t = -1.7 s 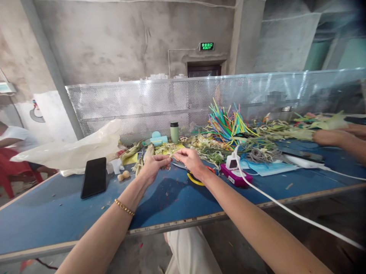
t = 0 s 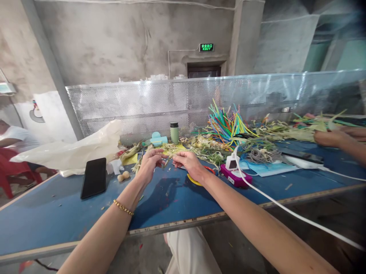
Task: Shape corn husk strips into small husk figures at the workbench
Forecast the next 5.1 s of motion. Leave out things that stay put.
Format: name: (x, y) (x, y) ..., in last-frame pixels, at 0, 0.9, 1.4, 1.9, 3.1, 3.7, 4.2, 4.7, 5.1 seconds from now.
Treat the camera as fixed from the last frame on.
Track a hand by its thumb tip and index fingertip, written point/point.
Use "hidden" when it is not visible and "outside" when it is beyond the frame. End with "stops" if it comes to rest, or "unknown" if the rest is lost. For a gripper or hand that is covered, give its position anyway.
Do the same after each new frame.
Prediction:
left hand: (165, 157)/(166, 153) (171, 158)/(170, 159) (169, 156)/(164, 159) (175, 161)/(170, 162) (174, 164)/(170, 162) (174, 160)/(169, 164) (169, 159)/(162, 163) (172, 162)/(166, 167) (173, 163)/(170, 165)
right hand: (171, 158)/(174, 162) (171, 159)/(174, 163) (169, 162)/(171, 167) (171, 160)/(173, 165) (173, 164)/(174, 166) (172, 164)/(173, 166) (177, 164)/(178, 167) (172, 165)/(172, 168) (174, 162)/(175, 168)

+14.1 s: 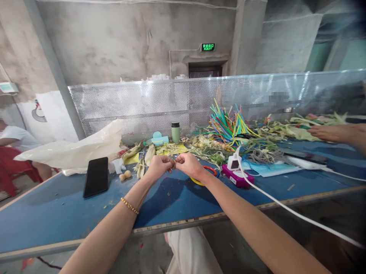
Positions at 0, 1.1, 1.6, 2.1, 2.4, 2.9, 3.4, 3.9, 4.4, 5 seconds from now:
left hand: (173, 164)/(174, 167) (172, 168)/(172, 169) (174, 162)/(171, 162) (172, 160)/(170, 159) (174, 160)/(172, 160) (176, 160)/(173, 162) stops

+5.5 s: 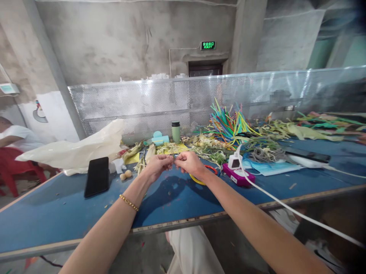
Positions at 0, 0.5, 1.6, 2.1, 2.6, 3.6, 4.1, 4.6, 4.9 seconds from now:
small corn husk figure: (174, 158) (173, 159) (175, 164) (171, 174) (172, 175) (170, 176) (170, 176) (168, 175) (172, 174)
left hand: (176, 159)/(172, 162) (175, 161)/(172, 163) (178, 169)/(175, 172) (177, 182)/(174, 185) (173, 187)/(172, 188) (171, 188)/(172, 188) (172, 188)/(171, 190) (173, 186)/(172, 188) (175, 186)/(172, 186)
right hand: (176, 163)/(176, 165) (176, 162)/(175, 165) (178, 172)/(178, 175) (178, 183)/(176, 186) (178, 187)/(175, 191) (179, 184)/(178, 187) (178, 185)/(177, 188) (179, 182)/(178, 184) (180, 180)/(179, 181)

